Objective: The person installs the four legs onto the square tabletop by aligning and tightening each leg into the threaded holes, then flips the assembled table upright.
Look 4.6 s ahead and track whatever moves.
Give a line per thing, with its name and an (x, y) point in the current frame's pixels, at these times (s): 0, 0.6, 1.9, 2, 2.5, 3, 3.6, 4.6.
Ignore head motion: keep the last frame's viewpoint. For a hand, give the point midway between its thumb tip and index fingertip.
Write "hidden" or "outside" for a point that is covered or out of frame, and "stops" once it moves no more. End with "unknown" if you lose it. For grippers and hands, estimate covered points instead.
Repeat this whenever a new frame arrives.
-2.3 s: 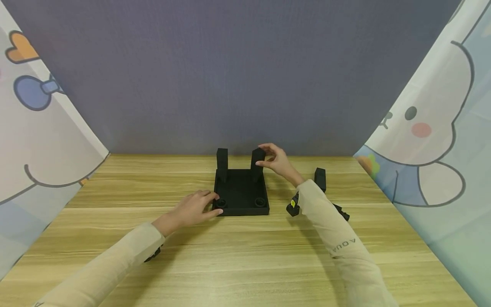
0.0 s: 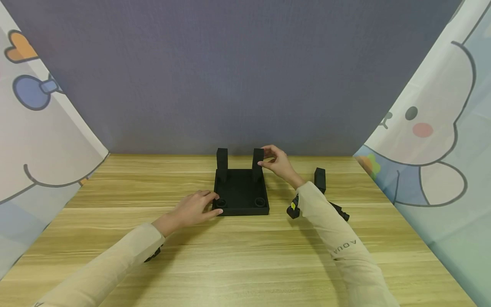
right hand: (260, 156) (259, 156) (263, 157) (264, 157) (272, 164) (281, 172) (290, 183) (309, 195)

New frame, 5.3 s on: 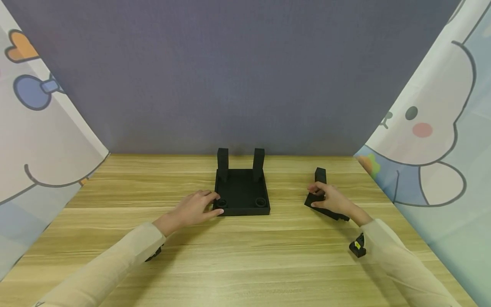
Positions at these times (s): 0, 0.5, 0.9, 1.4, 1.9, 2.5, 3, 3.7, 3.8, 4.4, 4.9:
black square table leg: (326, 208) (325, 207) (324, 207) (325, 207) (324, 206) (319, 190) (316, 180) (300, 173) (298, 172) (286, 168) (269, 165)
left hand: (219, 209) (218, 209) (218, 209) (218, 209) (217, 208) (216, 201) (215, 186) (213, 168) (212, 166) (214, 158) (218, 152)
right hand: (313, 199) (313, 201) (313, 202) (314, 200) (314, 196) (315, 180) (312, 170) (296, 168) (295, 168) (282, 162) (266, 162)

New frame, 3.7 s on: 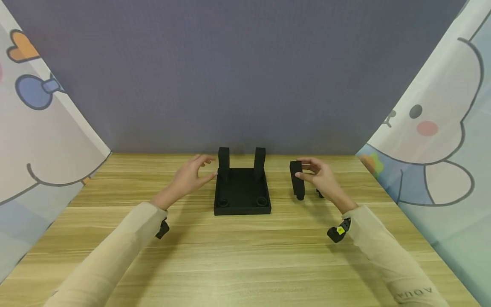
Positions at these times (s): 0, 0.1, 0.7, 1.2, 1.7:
black square table leg: (298, 180) (295, 179) (282, 175) (266, 174) (251, 179)
left hand: (213, 168) (213, 166) (215, 157) (219, 151) (223, 151)
right hand: (298, 168) (296, 167) (283, 162) (267, 162) (251, 168)

